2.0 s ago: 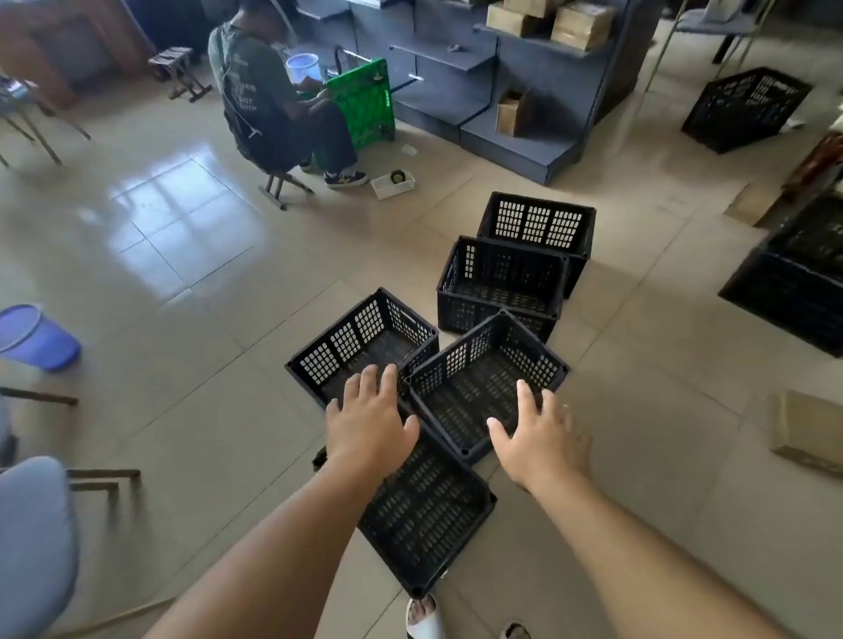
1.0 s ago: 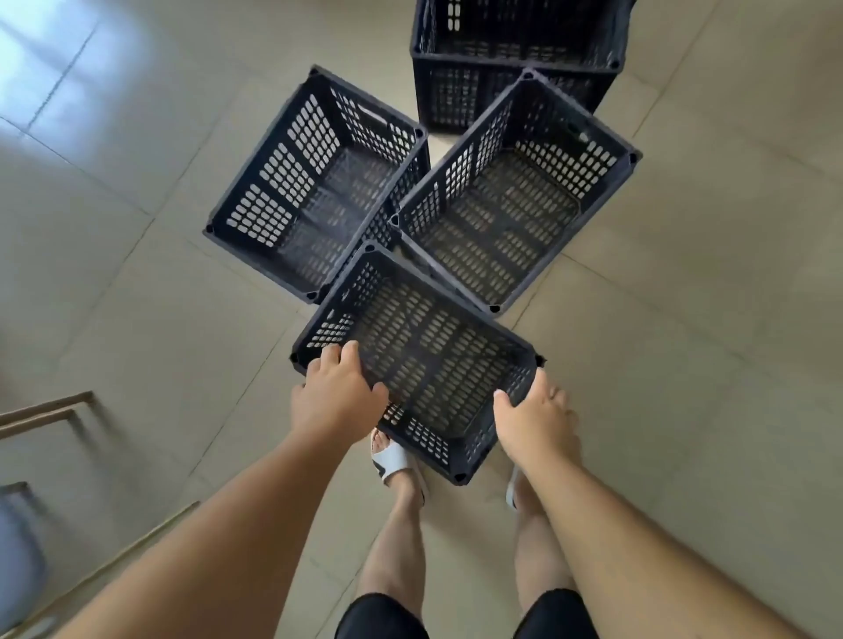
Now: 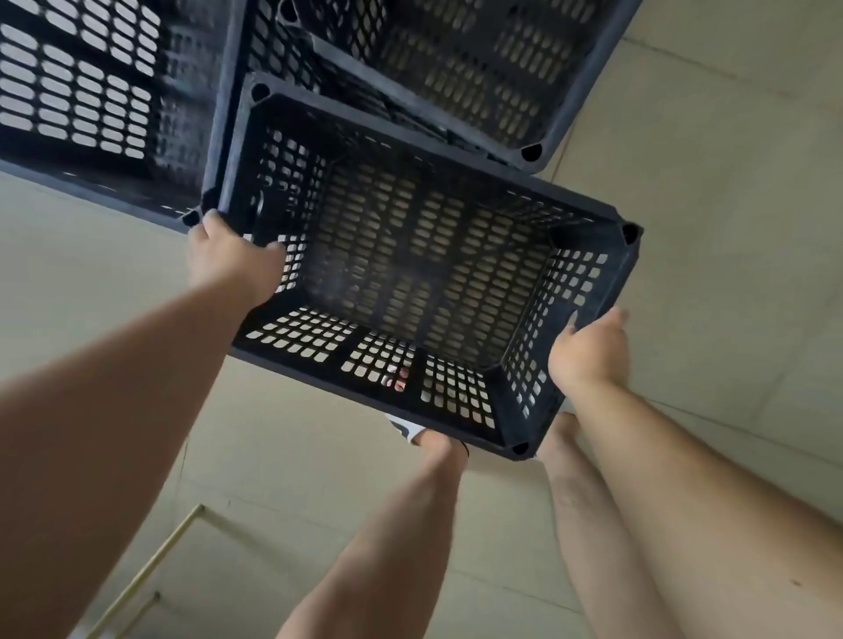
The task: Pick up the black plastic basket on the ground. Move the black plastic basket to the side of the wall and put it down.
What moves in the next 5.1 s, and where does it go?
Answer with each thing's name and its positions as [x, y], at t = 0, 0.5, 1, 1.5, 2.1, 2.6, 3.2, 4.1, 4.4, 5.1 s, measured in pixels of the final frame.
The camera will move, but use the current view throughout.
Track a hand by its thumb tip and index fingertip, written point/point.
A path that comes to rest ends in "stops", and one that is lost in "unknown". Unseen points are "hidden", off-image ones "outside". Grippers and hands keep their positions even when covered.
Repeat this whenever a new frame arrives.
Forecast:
black plastic basket: [427, 270] [432, 288] [439, 338] [438, 361] outside outside outside outside outside outside
left hand: [274, 241]/[214, 218] [236, 246]/[231, 266] [33, 413]/[75, 437] unknown
right hand: [576, 327]/[601, 321] [615, 343]/[633, 336] outside unknown

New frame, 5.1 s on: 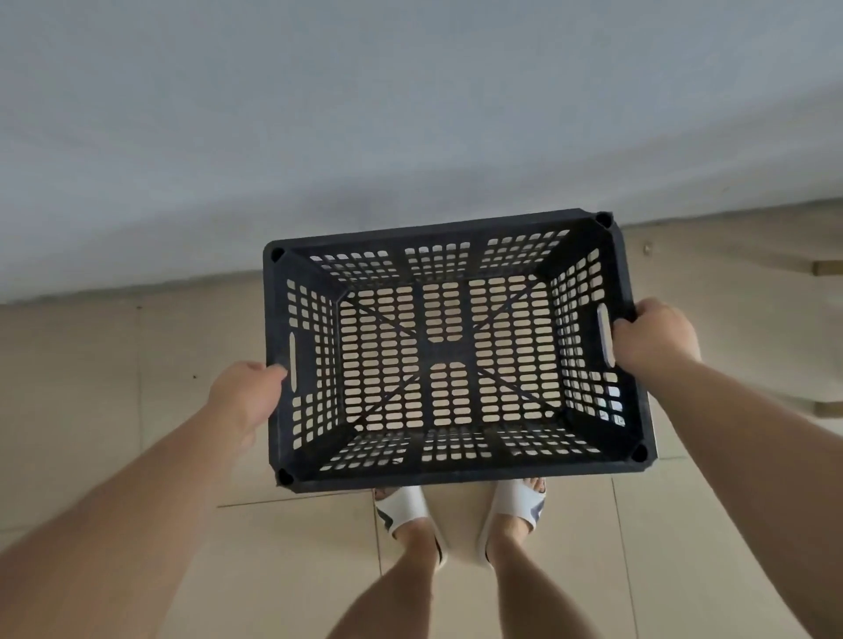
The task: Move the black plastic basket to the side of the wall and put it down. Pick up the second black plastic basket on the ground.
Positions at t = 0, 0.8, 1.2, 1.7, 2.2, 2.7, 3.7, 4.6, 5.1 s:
black plastic basket: [450, 352] [452, 335] stops
left hand: [281, 370]/[287, 383] [327, 348]/[331, 356] [331, 336]/[335, 347] [351, 331]/[331, 319] [494, 259]/[482, 205] unknown
right hand: [627, 317]/[628, 321] [590, 304]/[594, 305] [586, 299]/[588, 301] [570, 313]/[593, 293] [695, 289]/[707, 251] unknown

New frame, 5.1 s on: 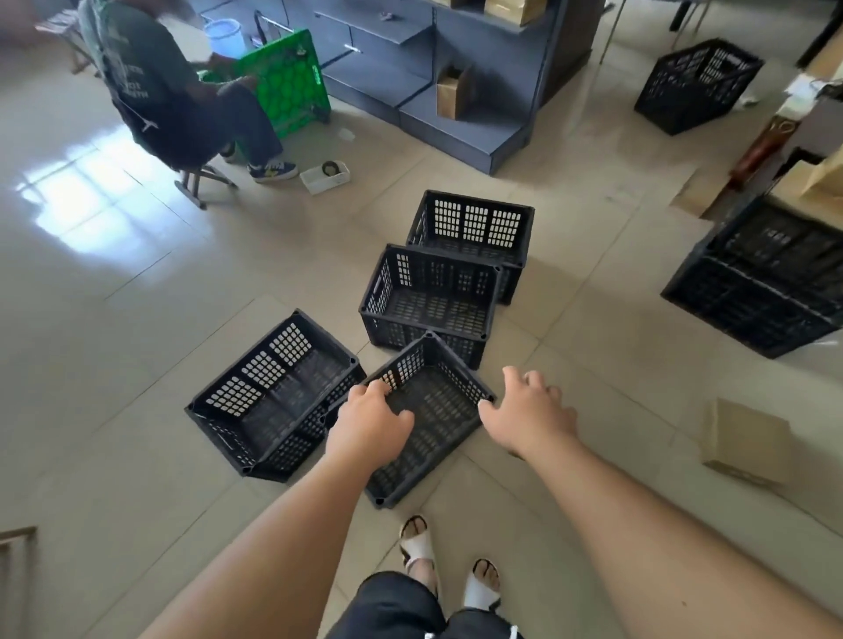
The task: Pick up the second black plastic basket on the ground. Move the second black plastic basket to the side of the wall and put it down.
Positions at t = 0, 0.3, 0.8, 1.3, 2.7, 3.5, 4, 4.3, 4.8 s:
black plastic basket: [421, 415] [421, 415] [421, 415] [421, 415] [411, 410] [397, 349] [369, 400] [343, 575] outside
left hand: [409, 408]/[388, 384] [382, 361]/[365, 345] [376, 353]/[358, 354] [385, 421]/[373, 428] [351, 449]/[353, 460] [287, 421]/[308, 442] [250, 616]/[280, 631] outside unknown
right hand: [484, 395]/[508, 370] [444, 346]/[465, 328] [431, 326]/[437, 315] [454, 357]/[459, 348] [466, 357]/[466, 351] [457, 252]/[457, 250] [380, 240]/[388, 239] [300, 351]/[309, 350] outside

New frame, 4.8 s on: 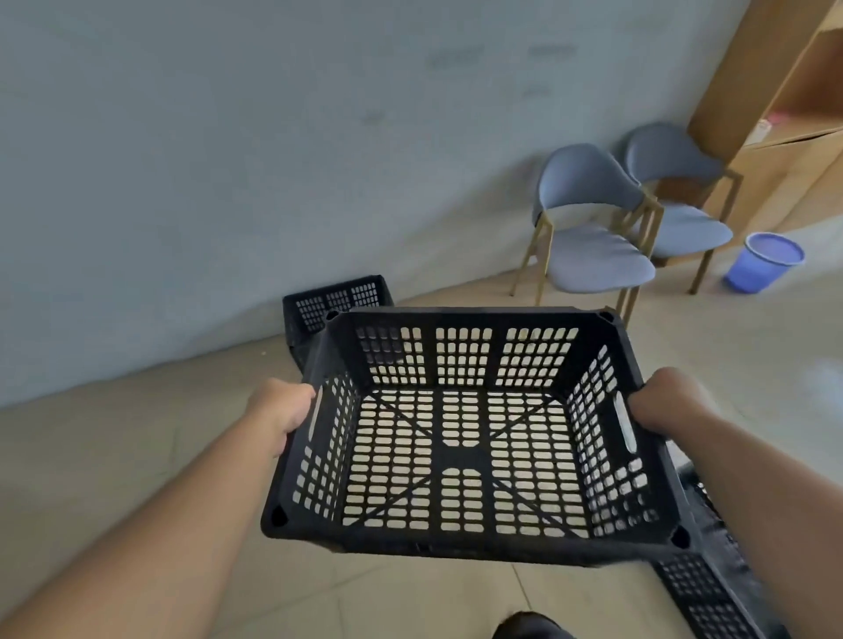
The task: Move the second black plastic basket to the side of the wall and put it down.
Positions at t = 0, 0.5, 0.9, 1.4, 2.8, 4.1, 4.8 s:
black plastic basket: [468, 441] [391, 310] [336, 260] [311, 219] [324, 254] stops
left hand: [310, 393]/[310, 405] [252, 325]/[262, 334] [220, 281]/[229, 289] [222, 230]/[229, 238] [266, 266]/[268, 271] [265, 274]/[265, 277] [269, 272]/[261, 273]
right hand: [649, 410]/[650, 416] [496, 261]/[502, 264] [424, 219]/[425, 223] [390, 200]/[391, 201] [379, 242]/[382, 245] [373, 243]/[379, 244] [372, 249]/[379, 245]

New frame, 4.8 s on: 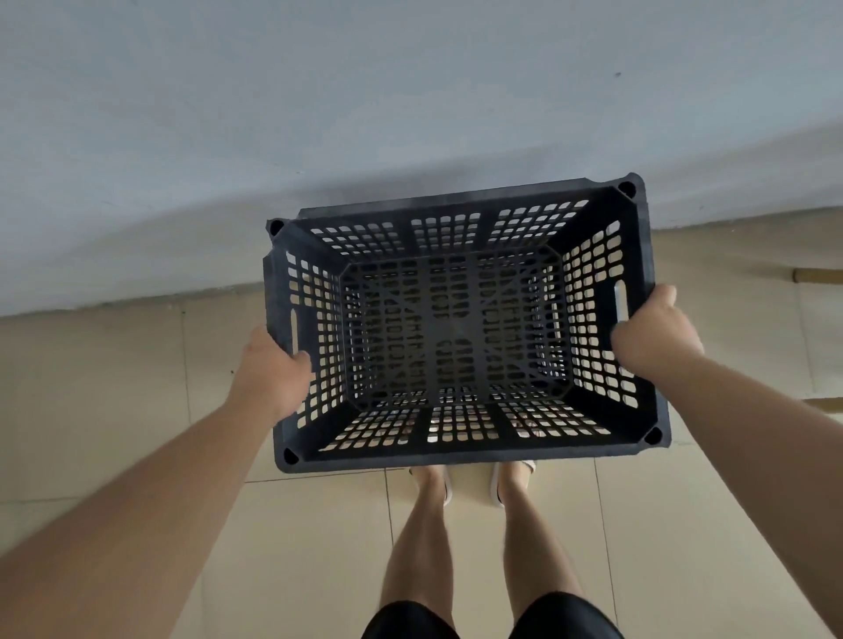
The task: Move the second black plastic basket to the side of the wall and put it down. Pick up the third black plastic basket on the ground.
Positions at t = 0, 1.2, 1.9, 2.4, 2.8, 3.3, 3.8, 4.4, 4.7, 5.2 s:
black plastic basket: [458, 327] [487, 354] stops

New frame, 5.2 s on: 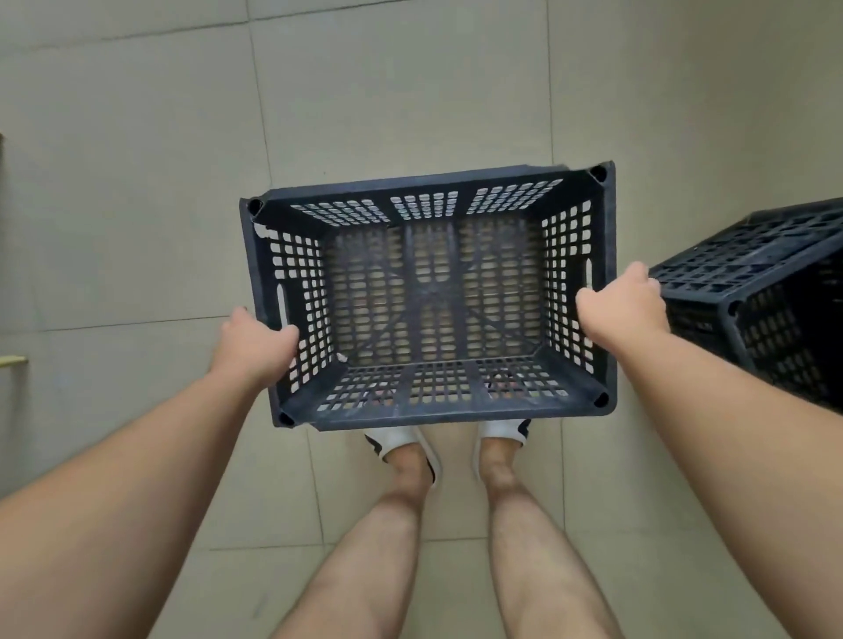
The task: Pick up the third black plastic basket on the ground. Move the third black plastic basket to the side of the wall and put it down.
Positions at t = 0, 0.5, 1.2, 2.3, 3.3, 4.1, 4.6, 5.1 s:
black plastic basket: [432, 296] [433, 294] [372, 346] hidden hidden hidden outside outside
left hand: [290, 329]/[261, 326] [290, 306]/[301, 313] outside unknown
right hand: [591, 293]/[628, 279] [595, 294]/[593, 282] outside unknown

